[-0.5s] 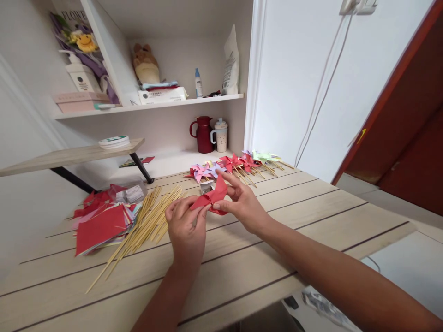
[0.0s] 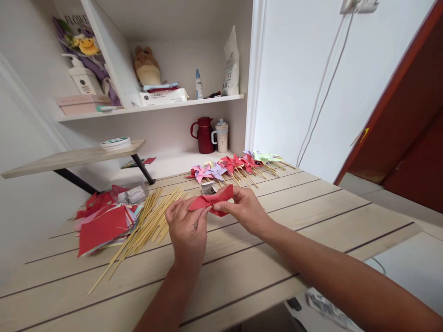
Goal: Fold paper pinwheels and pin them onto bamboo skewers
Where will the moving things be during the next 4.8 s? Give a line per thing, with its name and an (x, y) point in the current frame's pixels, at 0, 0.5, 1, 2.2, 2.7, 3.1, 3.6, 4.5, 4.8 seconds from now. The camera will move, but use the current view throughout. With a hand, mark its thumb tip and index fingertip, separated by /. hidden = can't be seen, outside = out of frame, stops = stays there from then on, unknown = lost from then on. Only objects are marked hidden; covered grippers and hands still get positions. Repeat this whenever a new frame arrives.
red paper pinwheel: (212, 201) (211, 203) (211, 203) (218, 221) (216, 217) (219, 198) (222, 194) (221, 198) (221, 199)
left hand: (206, 206)/(210, 206) (205, 207)/(212, 210) (207, 205)/(209, 207) (208, 220)/(218, 215) (205, 212)/(216, 210) (178, 205)/(187, 196) (148, 203)/(155, 196) (169, 216)/(167, 211) (167, 217)/(167, 216)
right hand: (212, 207)/(216, 208) (212, 206)/(216, 206) (214, 201)/(217, 202) (225, 206)/(220, 212) (224, 203)/(218, 209) (226, 193)/(226, 195) (228, 191)/(229, 189) unknown

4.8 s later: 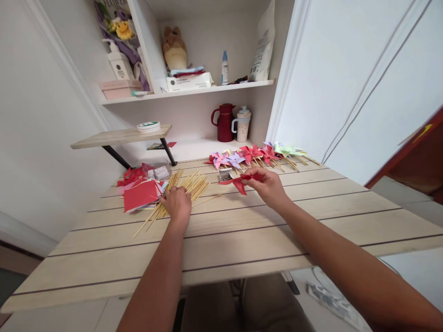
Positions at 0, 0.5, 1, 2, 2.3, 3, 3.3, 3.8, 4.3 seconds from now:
red paper pinwheel: (238, 183) (237, 183) (264, 156) (255, 156) (257, 155) (254, 160) (251, 163) (254, 162) (254, 161)
bamboo skewer: hidden hidden (238, 192) (238, 196) (221, 192) (204, 185) (177, 181) hidden hidden
left hand: (188, 193)/(188, 193) (183, 189)/(187, 193) (229, 195)/(232, 198) (238, 197)/(244, 195) (224, 185)/(227, 186) (204, 178)/(204, 179) (186, 176)/(186, 177) (186, 194)/(188, 198) (192, 188)/(190, 189)
right hand: (243, 180)/(245, 180) (242, 181)/(244, 180) (260, 159)/(264, 160) (254, 161)/(257, 162) (256, 161)/(259, 159) (253, 165)/(255, 163) (250, 169)/(252, 165) (252, 167)/(254, 164) (253, 166)/(256, 165)

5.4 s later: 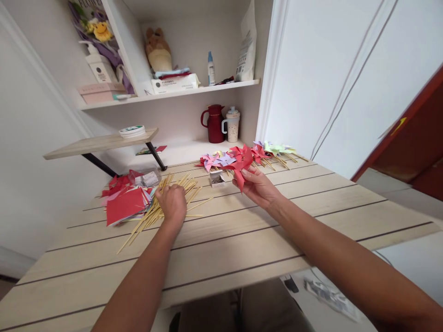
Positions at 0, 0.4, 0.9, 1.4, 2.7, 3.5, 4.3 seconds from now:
red paper pinwheel: (239, 165) (237, 177) (234, 195) (236, 197) (239, 198) (239, 196) (235, 195)
bamboo skewer: (168, 191) (212, 184) (213, 185) (219, 192) (224, 199) (224, 198) (219, 196)
left hand: (182, 190)/(186, 195) (212, 184)/(216, 186) (215, 188)/(217, 190) (220, 194)/(223, 202) (223, 197)/(219, 216) (222, 197)/(217, 216) (217, 198)/(225, 195)
right hand: (240, 170)/(240, 168) (237, 178)/(237, 175) (242, 185)/(236, 189) (241, 187)/(237, 190) (244, 187)/(240, 189) (244, 186)/(241, 189) (242, 188)/(244, 187)

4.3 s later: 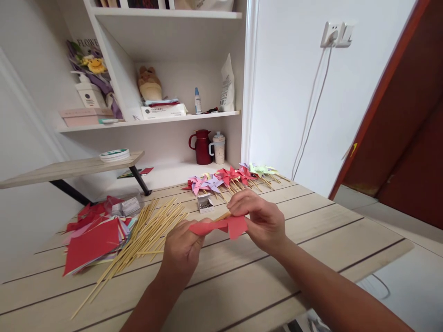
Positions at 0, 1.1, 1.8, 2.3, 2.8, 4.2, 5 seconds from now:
red paper pinwheel: (224, 226) (220, 227) (228, 235) (228, 228) (210, 199) (190, 194) (187, 195)
bamboo skewer: (208, 227) (207, 229) (208, 230) (211, 228) (200, 219) (201, 229) (202, 225)
left hand: (205, 230)/(214, 225) (205, 229)/(211, 230) (203, 234)/(211, 228) (206, 233)/(216, 230) (203, 216)/(210, 222) (198, 210)/(203, 210) (181, 207)/(183, 207)
right hand: (231, 217)/(232, 216) (234, 216)/(229, 214) (236, 222)/(232, 220) (237, 215)/(232, 218) (238, 189)/(241, 168) (198, 244)/(204, 247) (201, 234)/(206, 241)

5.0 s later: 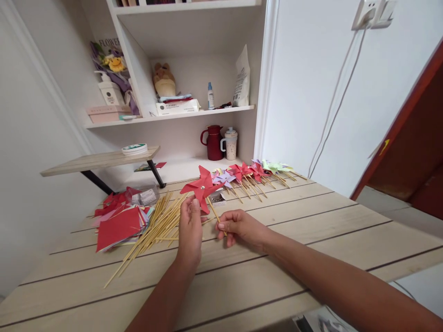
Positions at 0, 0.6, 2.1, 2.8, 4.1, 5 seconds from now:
red paper pinwheel: (202, 187) (202, 189) (257, 140) (265, 157) (262, 167) (262, 167)
bamboo skewer: (216, 216) (216, 216) (263, 166) (280, 173) (276, 181) (276, 181)
left hand: (197, 198)/(198, 199) (203, 201)/(203, 209) (234, 233)/(247, 229) (236, 234)/(248, 231) unknown
right hand: (215, 225)/(219, 231) (214, 226)/(218, 232) (254, 175)/(260, 172) (283, 180)/(279, 180) (286, 179)/(284, 177) (229, 221)/(224, 225)

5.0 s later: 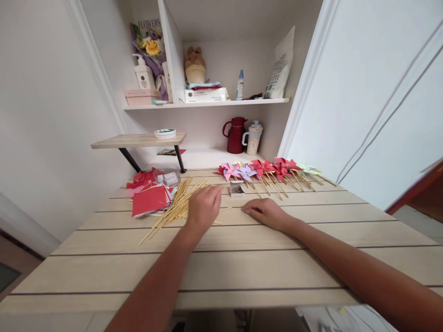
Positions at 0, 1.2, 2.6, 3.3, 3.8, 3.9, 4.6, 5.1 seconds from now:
red square paper sheet: (150, 200) (152, 199) (144, 193) (247, 199) (259, 192) (260, 191) (251, 209) (239, 201)
left hand: (219, 192)/(224, 189) (163, 206)/(169, 192) (153, 195)/(160, 188) (245, 211)/(262, 203) (230, 199)/(225, 183) (215, 190)/(212, 181) (241, 202)/(241, 200) (235, 197)/(233, 195)
right hand: (247, 211)/(242, 214) (249, 210)/(245, 213) (249, 210)/(245, 213) (253, 189)/(239, 197) (261, 185)/(257, 187) (263, 184)/(258, 186) (252, 198)/(251, 203) (252, 200)/(250, 189)

